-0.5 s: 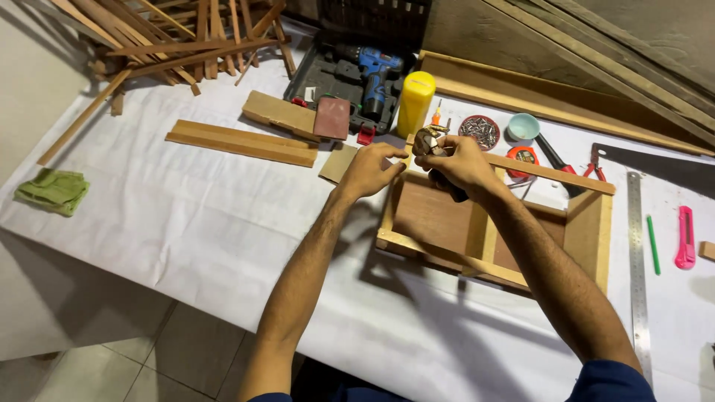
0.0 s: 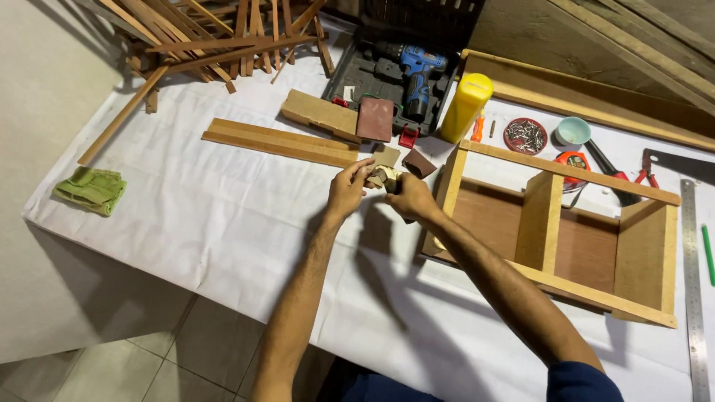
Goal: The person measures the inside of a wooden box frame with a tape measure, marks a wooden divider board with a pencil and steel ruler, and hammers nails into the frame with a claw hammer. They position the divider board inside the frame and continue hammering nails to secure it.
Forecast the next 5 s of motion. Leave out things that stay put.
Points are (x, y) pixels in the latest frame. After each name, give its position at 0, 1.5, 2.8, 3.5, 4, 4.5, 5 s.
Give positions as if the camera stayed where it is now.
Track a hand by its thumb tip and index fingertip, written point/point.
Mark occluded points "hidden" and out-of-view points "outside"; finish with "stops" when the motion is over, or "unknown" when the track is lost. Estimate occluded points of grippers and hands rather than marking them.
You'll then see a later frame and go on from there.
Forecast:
claw hammer with black handle: (394, 190) (387, 210) (387, 210) (387, 210) (373, 203) (369, 192) (524, 144)
small metal nail: hidden hidden hidden (456, 127) (349, 181) (341, 174) (437, 166)
left hand: (367, 168)/(374, 160) (530, 134)/(525, 131) (521, 129)/(522, 127) (453, 134)/(452, 129) (351, 182)/(349, 179) (337, 171)/(337, 167) (471, 162)/(468, 157)
right hand: (383, 197)/(392, 193) (545, 138)/(542, 137) (544, 120)/(544, 118) (456, 131)/(457, 135) (366, 212)/(378, 203) (359, 193)/(375, 205) (500, 157)/(511, 155)

